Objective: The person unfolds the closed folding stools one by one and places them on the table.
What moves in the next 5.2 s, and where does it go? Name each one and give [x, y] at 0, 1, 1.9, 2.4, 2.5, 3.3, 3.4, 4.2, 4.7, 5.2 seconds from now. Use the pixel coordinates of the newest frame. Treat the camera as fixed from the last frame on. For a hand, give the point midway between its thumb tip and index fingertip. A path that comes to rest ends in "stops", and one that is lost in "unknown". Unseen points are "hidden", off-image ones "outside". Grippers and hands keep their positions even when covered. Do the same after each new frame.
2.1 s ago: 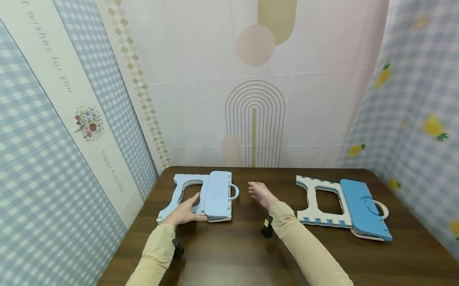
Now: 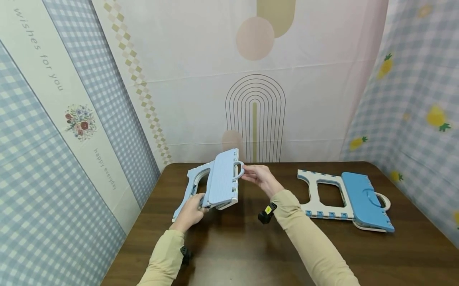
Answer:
light blue folding stool: [212, 183] [212, 177] [225, 190] [221, 190] [222, 189] [219, 189] stops
left hand: [209, 202] [212, 196] [229, 209] [225, 210] [225, 210] [222, 211] [223, 212] [217, 213] [210, 211] [208, 208]
right hand: [244, 167] [224, 145] [226, 151] [228, 156] [233, 162] [219, 217] [220, 217] [227, 217] [231, 215] [233, 213]

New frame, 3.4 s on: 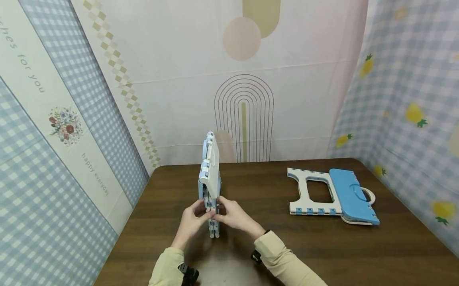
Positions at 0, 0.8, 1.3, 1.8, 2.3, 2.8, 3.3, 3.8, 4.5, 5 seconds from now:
left hand: [215, 204] [210, 206] [202, 204] [200, 202] [198, 202] [194, 203] unknown
right hand: [213, 209] [219, 208] [223, 206] [224, 204] [226, 203] [227, 201] unknown

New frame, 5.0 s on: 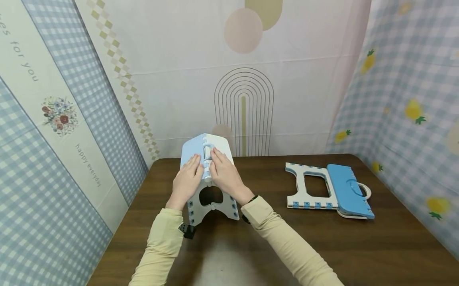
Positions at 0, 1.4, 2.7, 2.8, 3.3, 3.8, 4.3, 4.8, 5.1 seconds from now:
bright blue and white folding stool: [330, 190] [330, 190] [330, 190] [330, 190] [330, 190] [330, 200] [329, 199] [328, 189] [326, 185]
left hand: [203, 159] [197, 168] [287, 189] [295, 196] [307, 209] [311, 215] [307, 212] [308, 206] [307, 203]
right hand: [213, 156] [206, 171] [359, 183] [365, 190] [369, 201] [376, 206] [375, 204] [374, 181] [371, 171]

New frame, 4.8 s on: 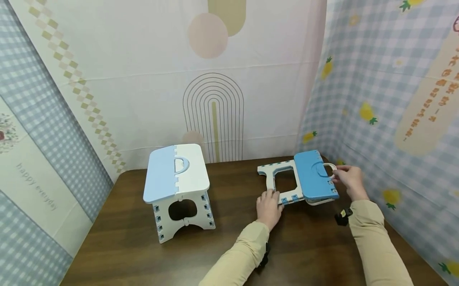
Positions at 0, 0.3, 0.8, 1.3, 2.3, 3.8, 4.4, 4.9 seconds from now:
bright blue and white folding stool: [298, 180] [297, 177] [296, 172] [290, 168] [276, 166] [267, 170] stops
left hand: [283, 198] [282, 196] [283, 197] [282, 199] [274, 197] stops
right hand: [335, 168] [332, 160] [325, 149] [314, 139] [285, 134] [277, 140] [271, 189] [270, 188]

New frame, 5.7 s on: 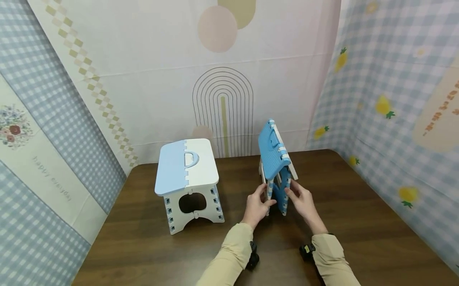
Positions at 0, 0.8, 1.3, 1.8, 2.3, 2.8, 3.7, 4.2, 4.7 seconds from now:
left hand: [274, 192] [262, 190] [261, 191] [250, 184] [270, 143] [272, 150] stops
right hand: [288, 182] [295, 181] [298, 181] [305, 177] [282, 147] stops

